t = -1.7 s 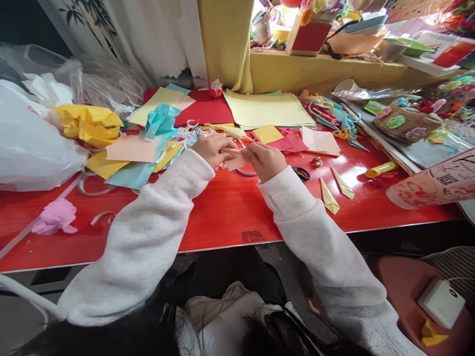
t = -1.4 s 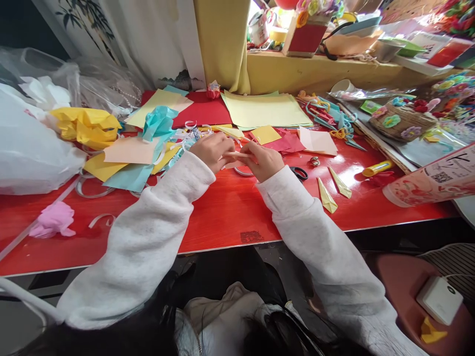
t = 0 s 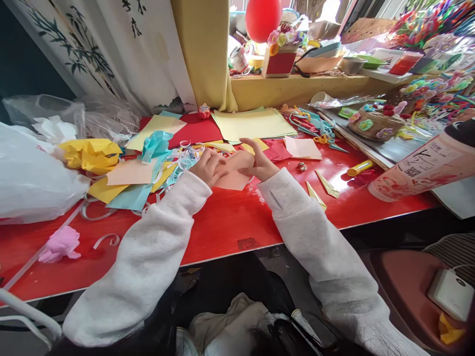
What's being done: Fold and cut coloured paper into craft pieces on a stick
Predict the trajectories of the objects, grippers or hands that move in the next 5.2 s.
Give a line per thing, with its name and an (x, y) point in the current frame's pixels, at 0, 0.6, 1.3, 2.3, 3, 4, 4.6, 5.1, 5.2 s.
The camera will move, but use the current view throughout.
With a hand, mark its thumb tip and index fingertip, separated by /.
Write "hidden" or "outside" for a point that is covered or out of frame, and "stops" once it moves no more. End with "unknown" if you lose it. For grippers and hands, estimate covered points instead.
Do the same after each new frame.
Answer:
peach paper square: (235, 170) (236, 173) (221, 176) (227, 187) stops
left hand: (226, 170)/(225, 163) (226, 175)/(219, 168) (217, 165)/(218, 163) (226, 174)/(228, 174) (226, 176)/(226, 177) (227, 179)/(224, 179) stops
right hand: (239, 170)/(241, 140) (243, 165)/(242, 140) (236, 173)/(237, 152) (231, 172)/(229, 174) (230, 176)/(228, 177) (230, 177)/(229, 178) stops

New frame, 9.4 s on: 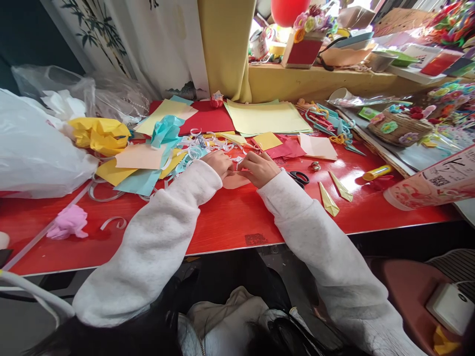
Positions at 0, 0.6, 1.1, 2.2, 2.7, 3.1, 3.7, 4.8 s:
peach paper square: (235, 180) (236, 181) (237, 181) (236, 178) (237, 176) (237, 175) (235, 169) (235, 146)
left hand: (234, 172)/(230, 172) (234, 175)/(229, 172) (234, 175)/(230, 172) (233, 174)/(232, 173) (234, 173)/(233, 172) (235, 174)/(231, 172) (234, 164)/(230, 165) (239, 157)/(237, 157)
right hand: (239, 172)/(238, 169) (238, 171)/(238, 171) (238, 172)/(238, 172) (238, 173)/(235, 172) (238, 171)/(238, 171) (238, 171)/(238, 171) (241, 168)/(240, 170) (245, 153)/(240, 161)

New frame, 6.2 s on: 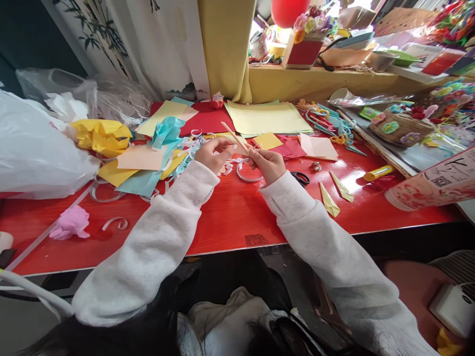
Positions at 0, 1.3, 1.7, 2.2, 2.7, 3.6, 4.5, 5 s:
peach paper square: (240, 142) (234, 149) (238, 145) (237, 147) (238, 144) (236, 162) (237, 165) (237, 171)
left hand: (236, 148)/(236, 145) (236, 155)/(236, 150) (241, 158)/(239, 153) (240, 158)/(239, 157) (238, 154)/(238, 152) (238, 161)/(234, 159) (239, 162)/(234, 165) (240, 161)/(237, 163)
right hand: (250, 148)/(250, 164) (246, 153)/(247, 168) (249, 149)/(247, 162) (250, 150)/(248, 166) (251, 149)/(252, 164) (238, 160)/(242, 169) (242, 162)/(243, 161) (240, 166)/(243, 160)

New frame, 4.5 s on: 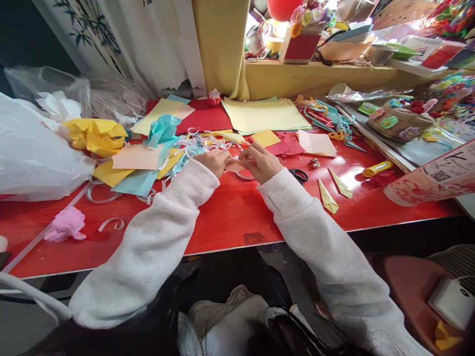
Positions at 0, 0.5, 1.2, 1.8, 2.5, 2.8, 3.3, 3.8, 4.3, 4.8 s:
peach paper square: (235, 163) (234, 169) (239, 172) (238, 172) (238, 175) (237, 175) (236, 178) stops
left hand: (236, 160)/(231, 162) (237, 159)/(234, 161) (237, 162)/(235, 159) (236, 162)/(234, 161) (237, 164)/(230, 168) (234, 164)/(230, 167) (232, 168)/(229, 171) (227, 173)/(226, 175) (226, 171)/(226, 176) (226, 169)/(227, 172)
right hand: (239, 160)/(240, 159) (237, 164)/(241, 158) (239, 162)/(240, 164) (237, 162)/(237, 162) (237, 164)/(237, 164) (235, 166)/(234, 166) (235, 167)/(234, 169) (232, 172)/(233, 171) stops

